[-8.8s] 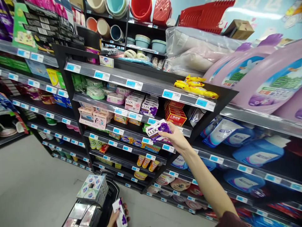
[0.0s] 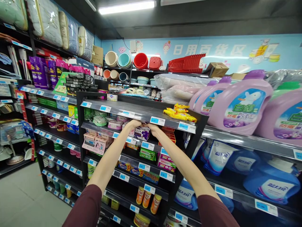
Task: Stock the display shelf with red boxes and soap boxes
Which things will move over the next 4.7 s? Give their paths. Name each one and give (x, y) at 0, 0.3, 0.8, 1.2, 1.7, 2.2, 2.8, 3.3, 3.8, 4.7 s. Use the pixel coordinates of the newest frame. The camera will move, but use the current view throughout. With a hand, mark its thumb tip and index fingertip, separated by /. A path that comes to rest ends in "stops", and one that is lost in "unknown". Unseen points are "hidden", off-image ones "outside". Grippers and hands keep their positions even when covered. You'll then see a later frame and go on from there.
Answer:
left hand: (147, 125)/(146, 123) (142, 127)/(141, 121) (131, 171)/(135, 171) outside outside outside outside outside outside outside
right hand: (143, 118)/(142, 119) (145, 127)/(149, 121) (134, 181)/(131, 166) outside outside outside outside outside outside outside

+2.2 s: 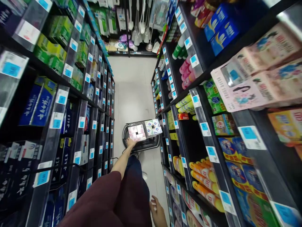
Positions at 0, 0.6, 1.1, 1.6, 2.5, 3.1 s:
pink and white soap box: (133, 137) (133, 137) (133, 137) (134, 140) (158, 189) (153, 196)
left hand: (136, 140)/(131, 138) (135, 138)/(132, 137) (135, 139)/(132, 137) (135, 144)/(132, 141) (144, 142)/(142, 135) (142, 141)/(139, 137)
right hand: (151, 202)/(150, 197) (153, 202)/(152, 200) (155, 201)/(154, 200) (154, 198)/(154, 195) (161, 187)/(162, 186) (157, 192)/(158, 192)

